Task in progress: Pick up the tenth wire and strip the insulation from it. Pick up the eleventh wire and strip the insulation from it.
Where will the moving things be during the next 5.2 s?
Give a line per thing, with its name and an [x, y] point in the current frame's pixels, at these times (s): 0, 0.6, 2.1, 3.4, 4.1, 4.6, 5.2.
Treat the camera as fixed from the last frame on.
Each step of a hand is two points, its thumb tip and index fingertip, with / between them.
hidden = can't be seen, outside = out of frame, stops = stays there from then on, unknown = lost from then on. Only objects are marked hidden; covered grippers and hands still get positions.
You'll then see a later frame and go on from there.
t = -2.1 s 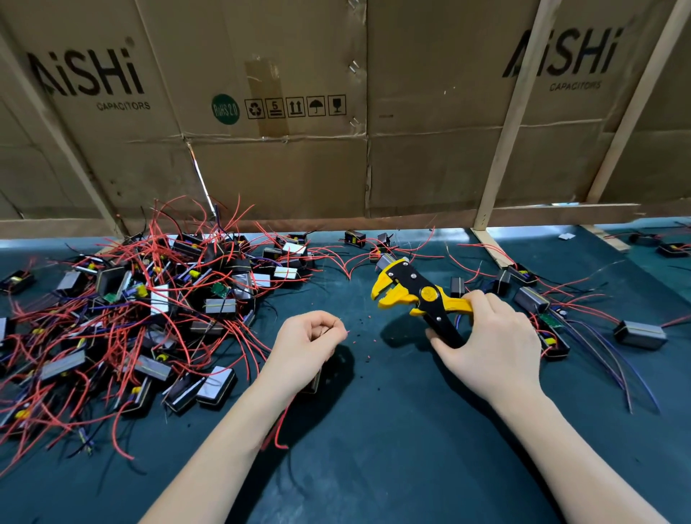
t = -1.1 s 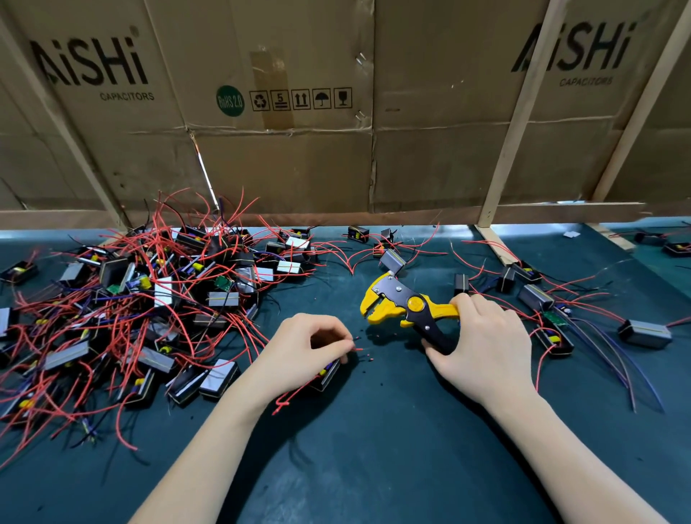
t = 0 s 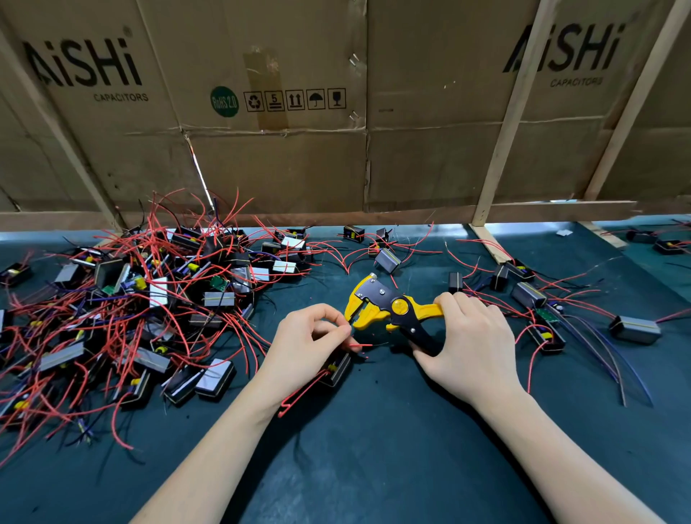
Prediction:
yellow and black wire stripper: [396, 309] [396, 309] [404, 300] [504, 255] [485, 261] [473, 266] [461, 272]
small black module with wires: [219, 299] [219, 299] [219, 299] [219, 299] [222, 300] [257, 252] [318, 354]
left hand: [346, 327]/[348, 334] [346, 327]/[348, 334] [347, 329]/[348, 335] [394, 340]/[383, 275] [210, 311]/[206, 296] [256, 254]/[253, 251] [327, 329]/[324, 307]
right hand: [416, 347]/[442, 319] [411, 343]/[440, 322] [416, 332]/[447, 326] [479, 285]/[515, 284] [463, 296]/[496, 290] [455, 300]/[487, 294] [446, 307]/[479, 298]

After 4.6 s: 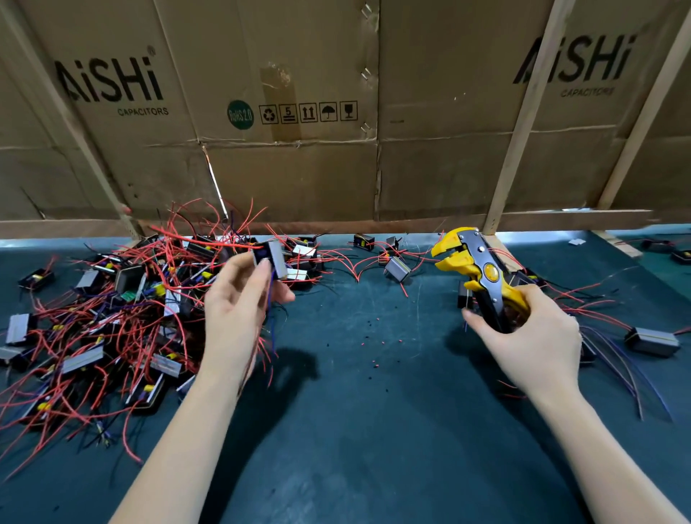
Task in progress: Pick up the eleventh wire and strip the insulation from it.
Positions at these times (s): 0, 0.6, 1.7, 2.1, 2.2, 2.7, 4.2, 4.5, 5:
yellow and black wire stripper: [484, 276] [471, 281] [422, 306] [415, 308] [415, 308] [410, 316] stops
small black module with wires: [271, 260] [329, 362] [327, 390] [326, 391] [325, 392] [323, 395] [318, 398] stops
left hand: [270, 263]/[267, 260] [337, 337]/[334, 315] [356, 322]/[365, 324] [357, 322]/[361, 323] [357, 322]/[360, 325] [358, 324]/[357, 329] [353, 328]/[351, 338] stops
right hand: [465, 309]/[498, 304] [456, 317]/[490, 307] [423, 343]/[454, 320] [422, 347]/[452, 322] [421, 348]/[451, 323] [424, 353]/[453, 328] [419, 352]/[447, 334] [419, 353]/[447, 336] [422, 355]/[451, 342]

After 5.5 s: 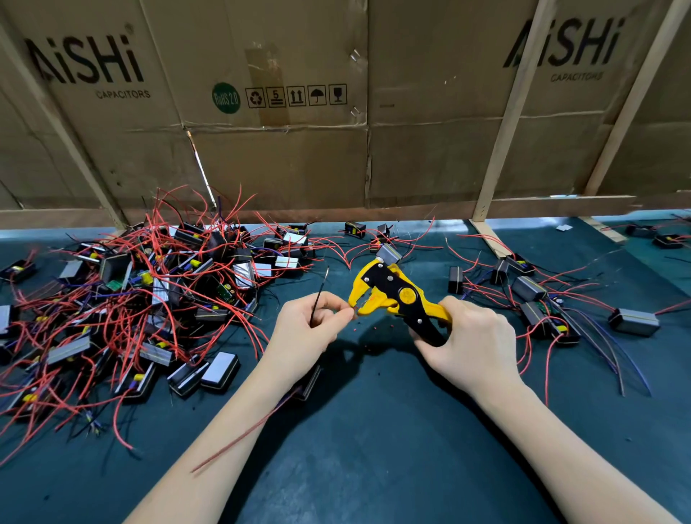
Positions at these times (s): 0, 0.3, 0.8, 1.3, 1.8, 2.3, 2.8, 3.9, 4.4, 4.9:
yellow and black wire stripper: [403, 297] [421, 286] [457, 272] [415, 289] [405, 294] [403, 296] [405, 298] stops
small black module with wires: [308, 382] [307, 385] [308, 386] [309, 387] [314, 390] [314, 391] [313, 391] [313, 394] stops
right hand: [415, 332]/[445, 321] [427, 320]/[455, 290] [420, 308]/[428, 299] [430, 332]/[457, 302] [423, 337]/[450, 307] [423, 338]/[448, 309] [425, 340]/[449, 314] [419, 333]/[449, 313] [417, 336]/[448, 320] [418, 340]/[447, 327]

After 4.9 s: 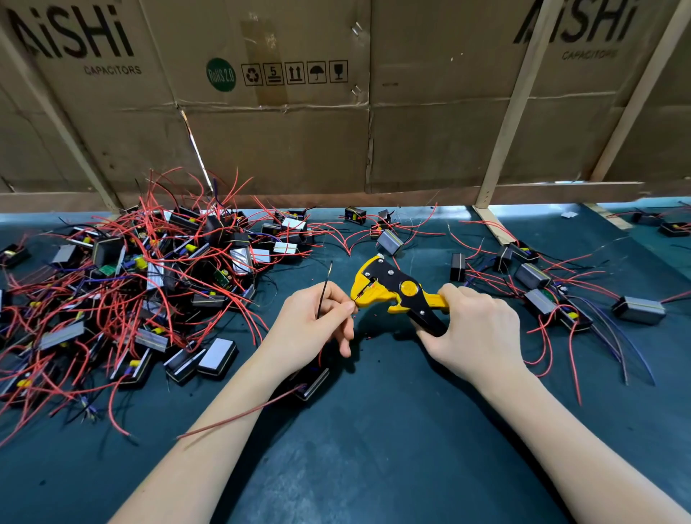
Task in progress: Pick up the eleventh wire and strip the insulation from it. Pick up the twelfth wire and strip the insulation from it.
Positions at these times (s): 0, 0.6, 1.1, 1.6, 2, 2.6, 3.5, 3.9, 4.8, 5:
yellow and black wire stripper: [405, 290] [417, 282] [434, 271] [434, 271] [432, 272] [430, 274] stops
small black module with wires: [312, 384] [300, 373] [293, 374] [290, 377] [287, 383] [284, 387] [281, 384] [282, 382] [286, 374] [288, 377]
left hand: [348, 305]/[347, 315] [347, 294]/[350, 307] [345, 299]/[349, 307] [354, 306]/[350, 313] [345, 301]/[348, 309] [365, 301]/[359, 285] [291, 262]/[310, 267] [307, 266]/[334, 264] [312, 270]/[314, 283] [335, 277]/[329, 292]
right hand: [419, 327]/[448, 314] [420, 312]/[452, 299] [429, 302]/[463, 290] [427, 302]/[462, 288] [426, 304]/[459, 289] [426, 305]/[458, 291] stops

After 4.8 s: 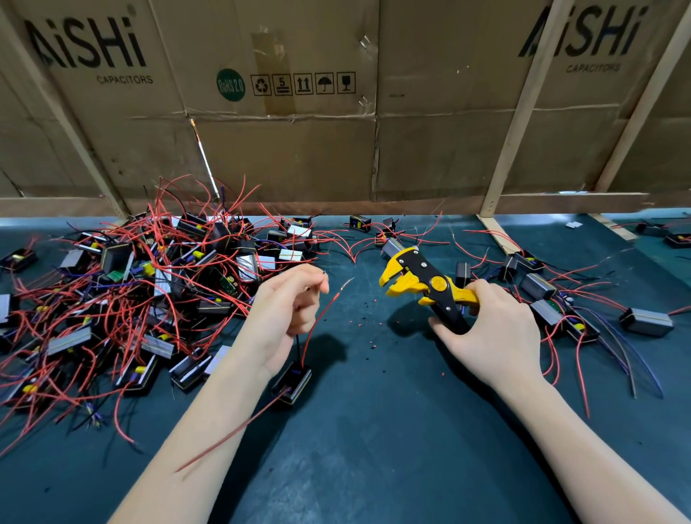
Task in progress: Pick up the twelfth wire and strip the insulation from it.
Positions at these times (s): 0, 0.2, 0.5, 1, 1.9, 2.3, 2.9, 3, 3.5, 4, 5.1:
yellow and black wire stripper: [434, 285] [432, 286] [432, 287] [431, 288] [432, 288] [428, 291] [417, 296] [415, 296] [412, 296] stops
small black module with wires: [292, 384] [294, 386] [289, 381] [281, 372] [274, 393] [287, 386] [305, 377] stops
left hand: [319, 278]/[321, 292] [341, 286]/[336, 301] [380, 316]/[383, 333] [381, 343]/[381, 357] [363, 340]/[366, 311] [374, 400]/[377, 374] [364, 317]/[372, 330] [363, 317]/[371, 331] stops
right hand: [431, 318]/[463, 300] [431, 319]/[462, 301] [431, 321]/[462, 301] [433, 323]/[462, 299] [436, 324]/[462, 300] [434, 327]/[461, 304] [429, 335]/[453, 304] [427, 333]/[452, 304] [428, 333]/[452, 308] stops

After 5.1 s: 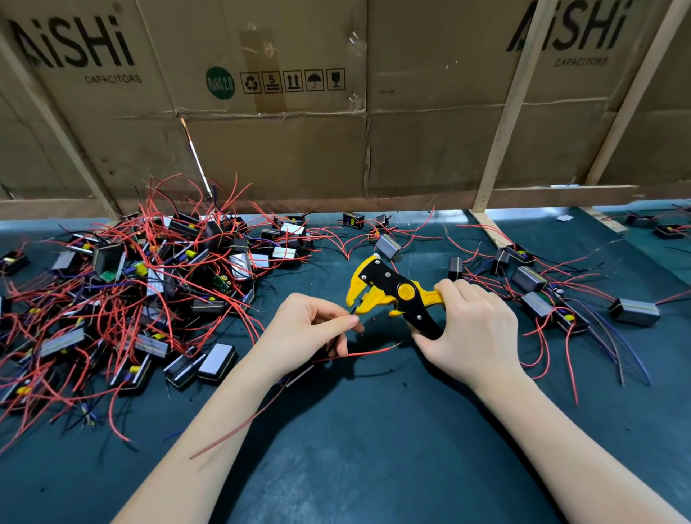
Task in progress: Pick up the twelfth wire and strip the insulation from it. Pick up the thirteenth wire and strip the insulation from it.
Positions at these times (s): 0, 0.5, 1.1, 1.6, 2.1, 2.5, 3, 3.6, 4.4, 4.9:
yellow and black wire stripper: [402, 294] [400, 295] [401, 296] [402, 297] [405, 294] [407, 293] [407, 291] [463, 268] [552, 231] [469, 259]
small black module with wires: [297, 374] [297, 373] [298, 374] [297, 373] [297, 374] [298, 376] [297, 379] [324, 410] [488, 260] hidden
left hand: [355, 317]/[362, 331] [353, 313]/[358, 331] [353, 315]/[360, 333] [354, 314]/[361, 333] [353, 316]/[359, 334] [354, 317]/[359, 334] [361, 313]/[361, 343] [357, 317]/[363, 343] [406, 228]/[404, 175] [246, 284]/[223, 261]
right hand: [416, 327]/[445, 305] [417, 330]/[445, 305] [415, 331]/[443, 312] [414, 333]/[442, 315] [415, 328]/[446, 318] [424, 334]/[448, 321] [430, 329]/[453, 322] [453, 297]/[486, 306] [513, 253]/[546, 259] [438, 277]/[440, 290]

